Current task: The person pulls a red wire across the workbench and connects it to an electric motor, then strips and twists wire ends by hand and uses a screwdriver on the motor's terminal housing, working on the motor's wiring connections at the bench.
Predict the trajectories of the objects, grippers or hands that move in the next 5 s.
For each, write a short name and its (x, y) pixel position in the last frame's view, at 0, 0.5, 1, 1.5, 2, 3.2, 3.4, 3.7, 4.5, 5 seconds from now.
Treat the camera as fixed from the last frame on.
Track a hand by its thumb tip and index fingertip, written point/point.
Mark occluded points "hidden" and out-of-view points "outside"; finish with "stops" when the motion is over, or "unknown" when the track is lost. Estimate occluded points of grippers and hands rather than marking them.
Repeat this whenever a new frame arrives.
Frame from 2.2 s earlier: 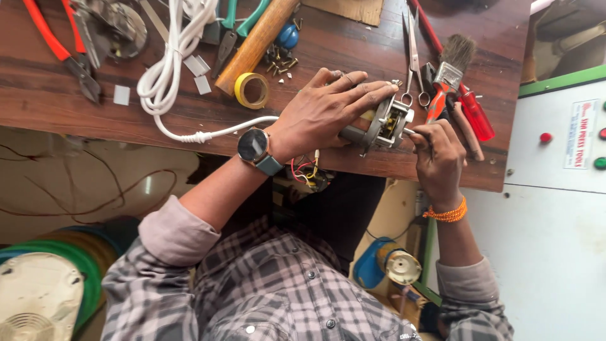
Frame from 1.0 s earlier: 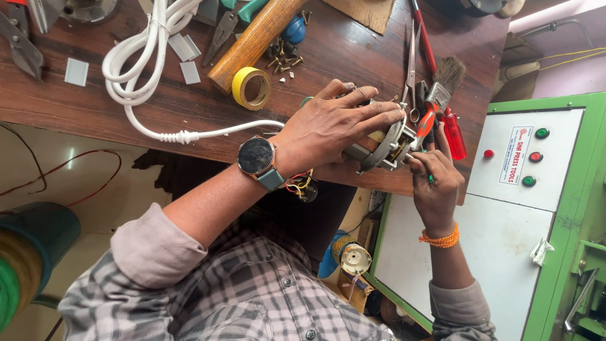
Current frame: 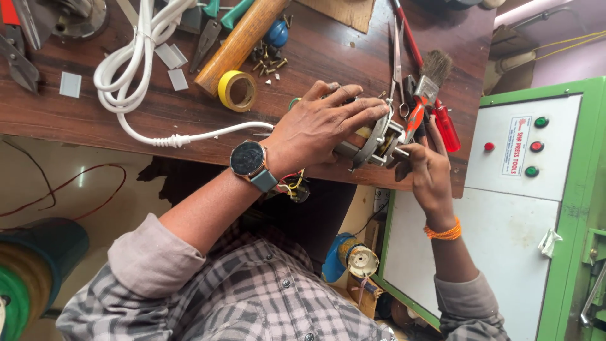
electric motor with coloured wires: (365, 140) (363, 139) (363, 142) (361, 139) (354, 132) (357, 130) (339, 127) (332, 122) (395, 174) (380, 207)
green-handled screwdriver: (419, 161) (417, 155) (415, 148) (419, 155) (423, 163) stops
left hand: (334, 163)/(390, 107) (338, 161)/(390, 107) (334, 165)/(389, 111) (325, 160)/(378, 110) (326, 150)/(375, 105) (240, 242)/(248, 220) (217, 235)/(222, 214) (227, 234)/(231, 214) outside outside
right hand: (413, 152)/(395, 154) (400, 153)/(400, 153) (405, 151)/(393, 174) (399, 146)/(397, 152) (392, 138)/(378, 146) (344, 155)/(366, 91) (328, 164)/(339, 67) (332, 167)/(315, 79) (375, 194)/(404, 192) (379, 227)/(398, 231)

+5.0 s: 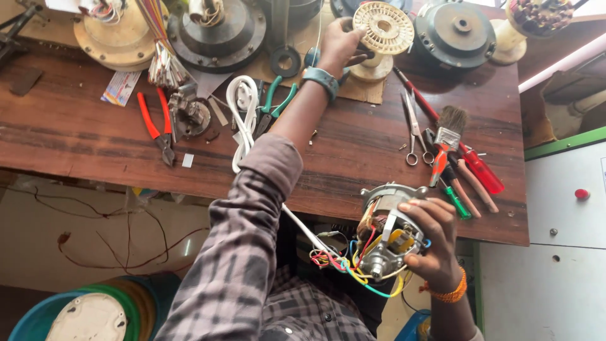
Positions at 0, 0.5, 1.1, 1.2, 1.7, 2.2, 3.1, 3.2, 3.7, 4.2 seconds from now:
electric motor with coloured wires: (390, 232) (436, 217) (447, 121) (438, 125) (416, 127) (406, 134) stops
cream plastic spool: (381, 38) (382, 152) (367, 160) stops
bundled white power cord: (243, 118) (249, 123) (256, 131) (254, 129) (260, 148) stops
black lead wire: hidden hidden hidden hidden hidden hidden (404, 185) (408, 187) (401, 180) (390, 216)
left hand: (373, 21)/(370, 17) (366, 127)/(364, 126) (306, 181)/(323, 168) (303, 179)/(314, 165) (345, 224)/(344, 197) (354, 202)/(348, 180) (325, 224)/(333, 220) (312, 216)/(322, 217) (334, 216)/(327, 183) (364, 217)/(358, 200)
right hand: (397, 255)/(403, 250) (445, 233)/(479, 208) (426, 152)/(504, 133) (410, 157)/(501, 129) (384, 156)/(465, 112) (410, 158)/(471, 134) (413, 202)/(415, 196) (423, 204)/(422, 198) (416, 193)/(422, 188) (397, 232)/(402, 229)

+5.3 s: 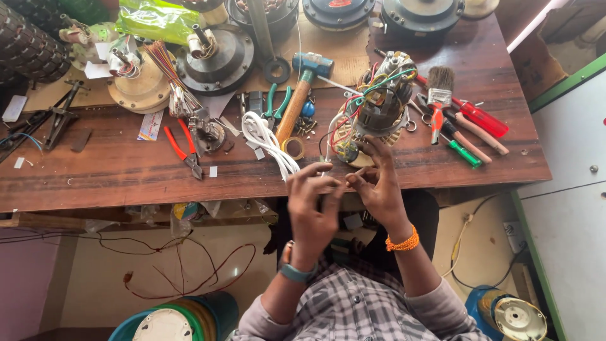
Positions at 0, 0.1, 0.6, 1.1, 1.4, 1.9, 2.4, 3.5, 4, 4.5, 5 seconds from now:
black lead wire: (339, 182) (320, 176) (288, 104) (309, 151) (311, 161) (316, 170) (316, 144) (333, 145) (303, 100) (403, 173) (376, 189)
left hand: (341, 188)/(335, 180) (306, 175)/(306, 170) (252, 113)/(261, 108) (292, 175)/(299, 169) (301, 186)/(306, 177) (333, 189)/(338, 183) (324, 150)/(332, 147) (348, 155)/(362, 153) (301, 138)/(322, 137) (279, 176)/(302, 179) (329, 203)/(331, 196)
right hand: (348, 178)/(371, 136) (342, 177)/(368, 134) (429, 165)/(437, 144) (428, 177)/(434, 155) (336, 197)/(335, 181) (335, 190)/(339, 176) (338, 176)/(342, 164) (357, 163)/(361, 164) (365, 173)/(363, 171) (432, 178)/(427, 171) (420, 186)/(415, 181)

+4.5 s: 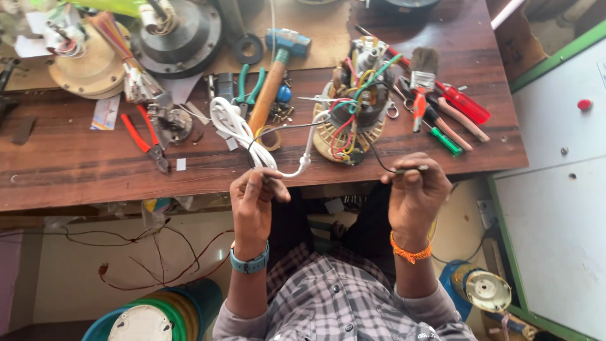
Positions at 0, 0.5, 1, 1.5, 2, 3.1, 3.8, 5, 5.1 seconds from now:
black lead wire: (383, 166) (356, 183) (339, 176) (340, 174) (348, 173) (353, 177) (360, 165) (355, 160) (353, 161)
left hand: (252, 171)/(278, 173) (307, 197)/(310, 190) (335, 173)/(337, 167) (342, 184)/(346, 175) (350, 188)/(356, 183) (336, 174)/(334, 157) (360, 186)/(365, 176) (333, 168)/(352, 164) (340, 171)/(351, 166)
right hand: (414, 172)/(408, 163) (401, 180)/(395, 174) (369, 187)/(366, 183) (358, 190)/(362, 182) (368, 185)/(363, 189) (444, 204)/(419, 182) (384, 167)/(381, 156) (361, 153)/(366, 154) (355, 152)/(362, 152)

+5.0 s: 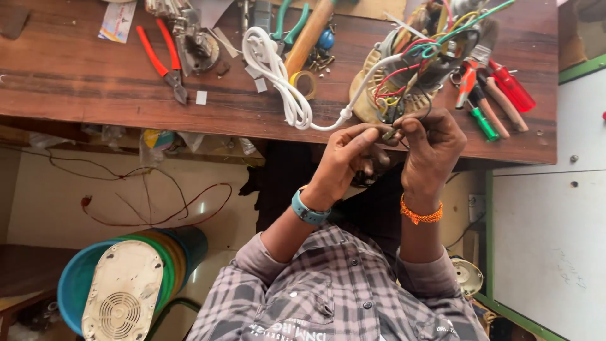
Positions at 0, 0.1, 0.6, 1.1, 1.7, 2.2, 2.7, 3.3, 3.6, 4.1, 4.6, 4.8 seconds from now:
black lead wire: (398, 125) (394, 125) (401, 128) (402, 135) (400, 134) (389, 145) (363, 147) (365, 150) (357, 143) (371, 137) (364, 137) (365, 142)
left hand: (372, 129)/(391, 129) (378, 135)/(388, 131) (390, 141)/(394, 141) (381, 156)/(385, 134) (399, 163)/(403, 143) (333, 141)/(355, 125) (374, 156)/(378, 153) (375, 167)/(380, 164) (363, 149)/(373, 154) (379, 149)/(377, 148) (372, 146)/(377, 142) (376, 154)/(380, 152)
right hand: (407, 118)/(412, 120) (400, 115)/(406, 117) (404, 121)/(407, 122) (422, 120)/(422, 123) (414, 126)/(413, 127) (402, 160)/(400, 149) (383, 167)/(379, 157) (387, 168)/(384, 162) (375, 165)/(370, 160) (382, 153)/(380, 148) (380, 163)/(368, 159) (380, 168)/(374, 163)

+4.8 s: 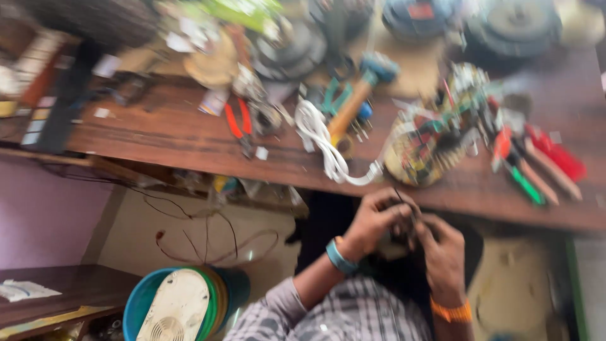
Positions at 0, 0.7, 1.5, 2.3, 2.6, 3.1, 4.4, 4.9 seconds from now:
black lead wire: (400, 197) (391, 205) (399, 213) hidden hidden (436, 179) (446, 198) (446, 200)
left hand: (409, 208)/(413, 208) (391, 212)/(397, 218) (402, 227)/(411, 228) (416, 237)/(422, 247) (419, 224)/(425, 219) (414, 206)/(420, 196) (413, 226)/(421, 214) (428, 224)/(432, 213)
right hand: (416, 224)/(411, 219) (400, 234)/(401, 230) (414, 242)/(410, 236) (431, 229)/(426, 221) (427, 212)/(424, 211) (437, 184)/(432, 185) (437, 209)/(430, 206) (435, 219)/(433, 211)

